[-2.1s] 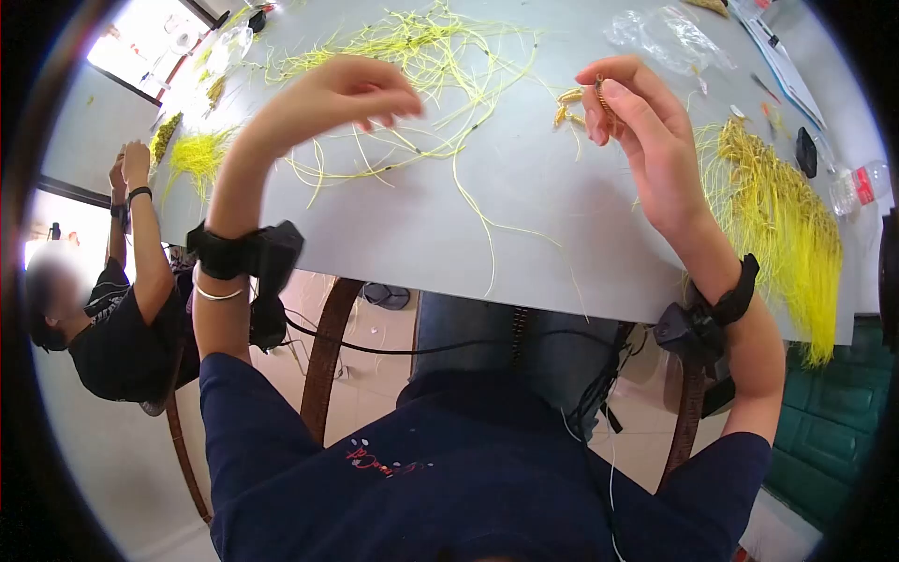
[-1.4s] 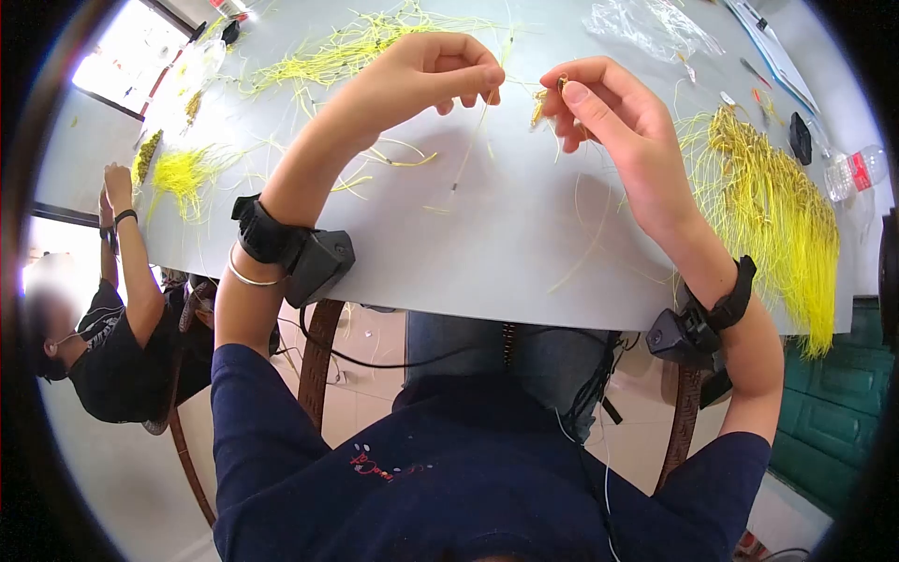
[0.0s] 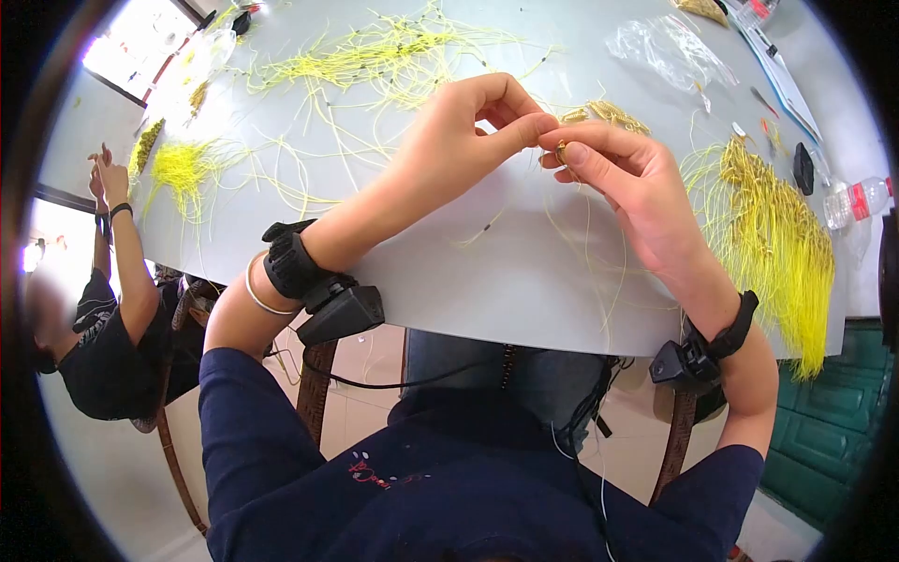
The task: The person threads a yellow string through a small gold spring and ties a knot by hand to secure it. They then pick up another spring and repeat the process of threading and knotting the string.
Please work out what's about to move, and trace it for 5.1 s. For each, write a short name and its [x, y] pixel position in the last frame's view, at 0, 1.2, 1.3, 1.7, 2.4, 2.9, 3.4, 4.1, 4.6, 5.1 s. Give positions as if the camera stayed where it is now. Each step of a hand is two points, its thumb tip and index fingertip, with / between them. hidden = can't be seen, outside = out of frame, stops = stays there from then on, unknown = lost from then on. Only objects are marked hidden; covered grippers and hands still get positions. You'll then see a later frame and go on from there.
small gold spring: [562, 149] [552, 153] [552, 155] [561, 147] [553, 138] [510, 134] [546, 127] [559, 126] [501, 96] [507, 109]
yellow string: [549, 152] [584, 196] [585, 205] [572, 165] [574, 143] [554, 138] [551, 155] [548, 160] [550, 105] [560, 101]
left hand: [547, 124]/[533, 128] [527, 211]/[568, 193] [547, 192]/[582, 177] [546, 132]/[545, 108] [544, 127]/[536, 119] [519, 112]/[507, 111] [543, 110]/[542, 125] [547, 98]/[548, 108] [505, 65]/[509, 69] [529, 81]/[535, 76]
right hand: [572, 151]/[546, 140] [559, 154]/[541, 153] [559, 159]/[541, 157] [566, 149]/[553, 131] [595, 124]/[591, 104] [610, 113]/[606, 86] [581, 148]/[564, 145] [571, 151]/[543, 146] [617, 118]/[593, 131] [607, 125]/[587, 138]

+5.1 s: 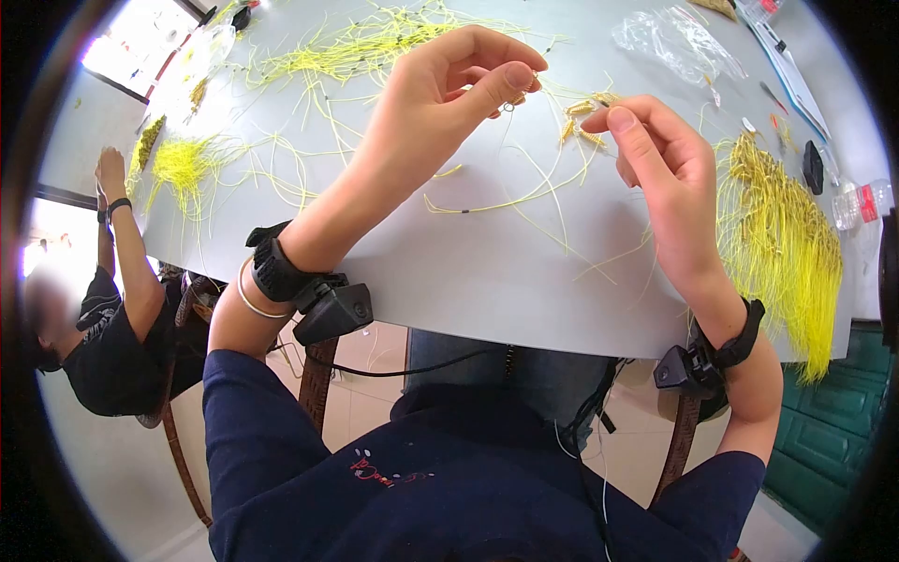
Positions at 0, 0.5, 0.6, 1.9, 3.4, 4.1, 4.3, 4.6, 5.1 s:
small gold spring: [508, 101] hidden hidden [548, 172] [565, 114] [554, 186] [538, 174] [551, 182] [556, 196]
yellow string: [565, 93] [562, 112] [566, 113] [565, 138] [566, 120] [582, 130] [574, 130] [558, 155] [594, 145]
left hand: [531, 72]/[537, 66] [548, 102]/[547, 90] [546, 109]/[552, 97] [563, 115]/[580, 84] [559, 124]/[560, 59] [571, 159]/[580, 145] [560, 145]/[562, 141] [572, 150]/[574, 143] [584, 168]/[594, 152]
right hand: [614, 118]/[593, 132] [594, 128]/[579, 139] [591, 129]/[575, 139] [568, 157]/[566, 156] [584, 142]/[583, 151] [612, 121]/[601, 124] [611, 122]/[592, 124] [580, 147]/[568, 145] [697, 80]/[680, 73]

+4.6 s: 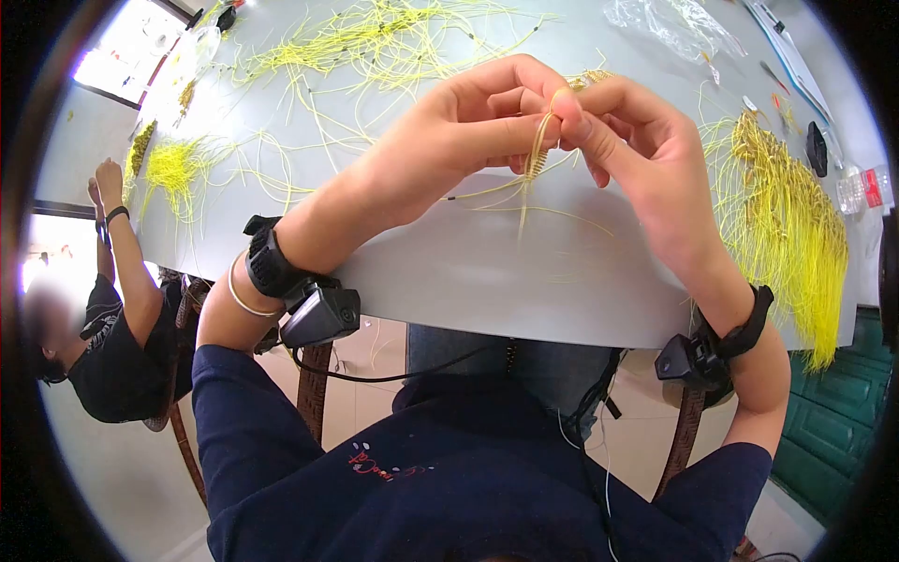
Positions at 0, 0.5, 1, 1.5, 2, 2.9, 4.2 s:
small gold spring: [535, 163] [542, 178] [518, 186] [554, 175] [549, 183] [534, 235] [560, 106]
yellow string: [542, 133] [581, 121] [522, 128] [542, 126] [589, 131] [627, 156] [604, 114]
left hand: [557, 128]/[559, 120] [571, 147]/[583, 130] [548, 146]/[518, 153] [551, 141]/[535, 143] [560, 150]/[537, 136] [599, 223]/[552, 238] [518, 85]/[542, 104]
right hand: [566, 125]/[554, 123] [692, 48]/[672, 41] [667, 59]/[611, 35] [592, 128]/[572, 126] [694, 52]/[682, 55] [718, 97]/[679, 85] [595, 119]/[588, 117]

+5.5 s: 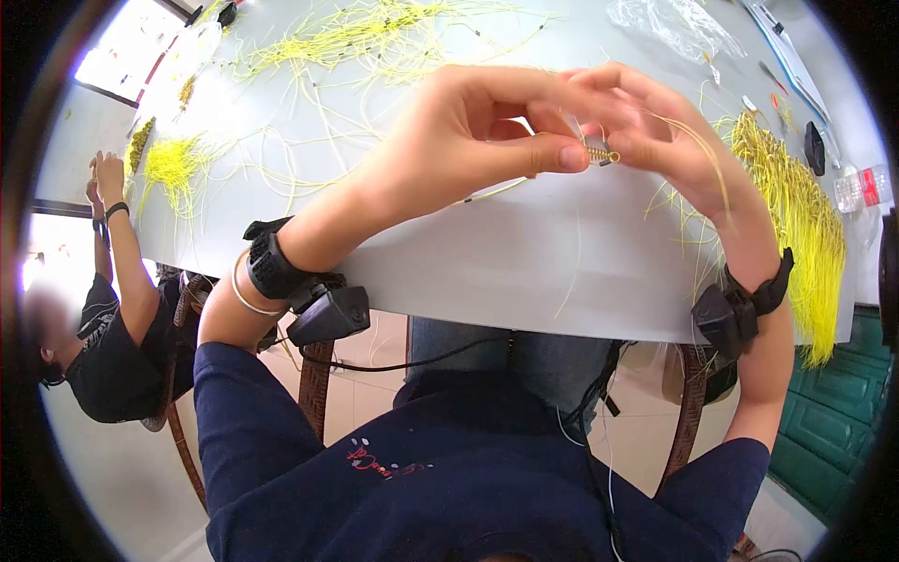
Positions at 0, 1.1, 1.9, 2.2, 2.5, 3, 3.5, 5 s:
small gold spring: [600, 155] [741, 27] hidden hidden hidden hidden hidden hidden
yellow string: [674, 126] [715, 93] hidden hidden hidden hidden hidden hidden
small gold spring: hidden hidden hidden hidden hidden [557, 66] [538, 78] [513, 49]
yellow string: [520, 184] [520, 184] [520, 184] [520, 184] [520, 184] [492, 114] [512, 97] [521, 72]
left hand: [581, 162]/[604, 108] [563, 84]/[559, 136] [513, 57]/[531, 97] [499, 39]/[522, 81] [482, 27]/[510, 62] [528, 74]/[531, 49] [525, 64]/[517, 51] [493, 34]/[513, 30]
right hand: [613, 141]/[573, 103] [754, 36]/[753, 31] [791, 143]/[787, 125] [751, 121]/[733, 94] [609, 101]/[616, 96] [570, 74]/[572, 56] [551, 67]/[537, 77] [544, 89]/[550, 91]

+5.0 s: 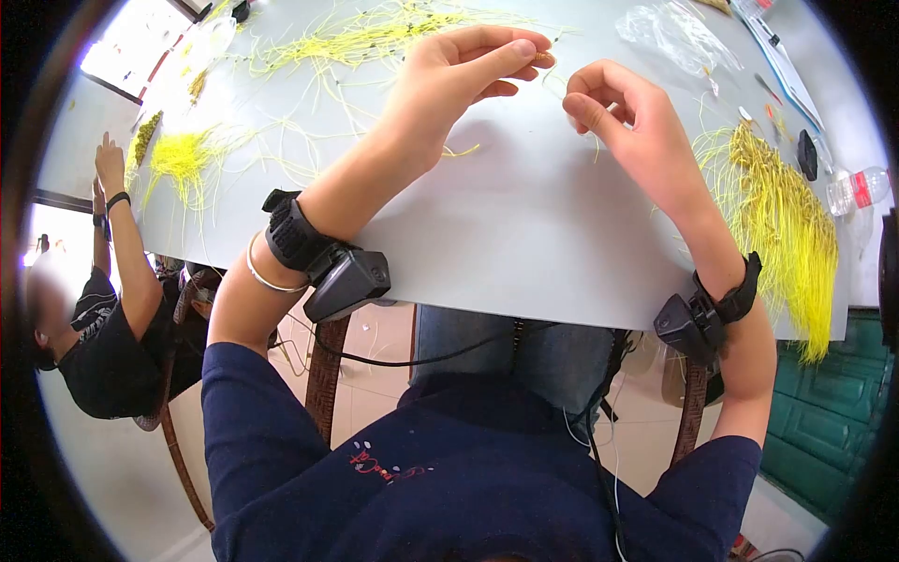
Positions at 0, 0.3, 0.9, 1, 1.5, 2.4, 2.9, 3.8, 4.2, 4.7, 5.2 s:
small gold spring: [542, 59] [543, 64] [560, 78] [559, 78] [557, 118] [558, 120] [565, 113] [553, 112] [529, 126] [540, 151] [573, 117]
yellow string: [552, 80] [553, 84] [565, 83] [564, 84] [559, 90] [557, 91] [565, 82] [574, 84] [581, 88] [606, 146] [564, 96]
left hand: [528, 44]/[541, 42] [531, 45]/[544, 49] [548, 68]/[552, 63] [554, 76]/[553, 76] [554, 78]/[547, 84] [553, 83]/[545, 93] [559, 84]/[551, 92] [569, 79]/[571, 41] [571, 100]/[575, 73] [581, 126]/[582, 101] [563, 94]/[558, 83]
right hand: [568, 97]/[572, 99] [569, 95]/[570, 105] [572, 85]/[570, 86] [570, 87]/[569, 83] [564, 98]/[563, 99] [562, 98]/[560, 105] [570, 90]/[568, 101] [594, 88]/[594, 94] [600, 78]/[597, 81] [582, 100]/[573, 102] [589, 100]/[579, 98]

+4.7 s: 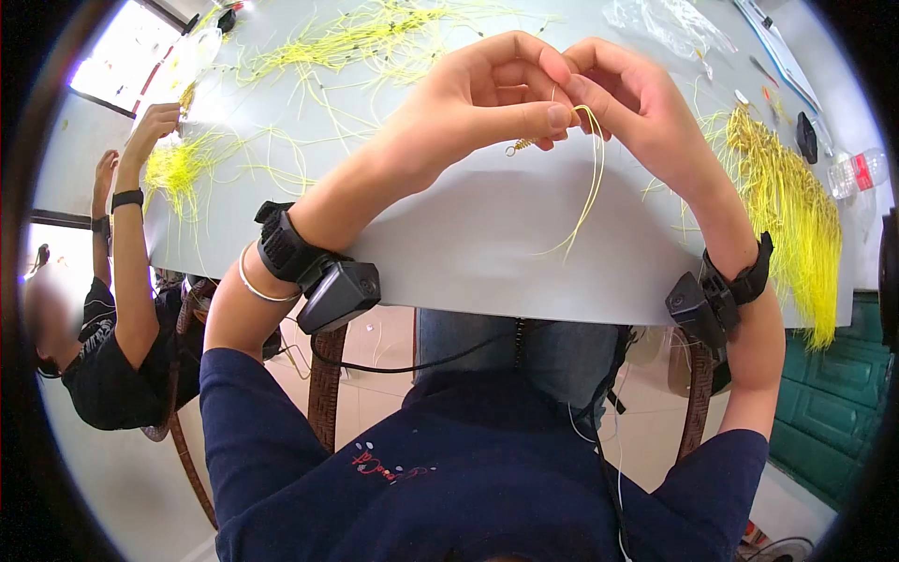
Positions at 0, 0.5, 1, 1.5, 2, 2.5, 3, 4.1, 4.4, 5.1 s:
small gold spring: [523, 143] [556, 105] [549, 73] [547, 82] [545, 89] [527, 92] [506, 97] hidden hidden hidden
yellow string: [593, 133] [544, 84] [590, 90] [568, 65] [546, 92] [549, 77] [565, 65] [597, 64] [502, 116] [528, 140]
left hand: [564, 114]/[565, 87] [544, 82]/[538, 71] [536, 67]/[534, 66] [543, 72]/[544, 72] [536, 69]/[535, 74] [540, 76]/[538, 83] [529, 49]/[547, 68] [555, 89]/[557, 87] [538, 70]/[542, 77] [536, 82]/[530, 78]
right hand: [565, 86]/[556, 90] [571, 86]/[561, 85] [582, 61]/[559, 60] [559, 84]/[559, 84] [573, 67]/[560, 50] [550, 88]/[557, 90] [614, 51]/[580, 57] [609, 27]/[588, 40] [555, 92]/[545, 84] [558, 86]/[548, 84]

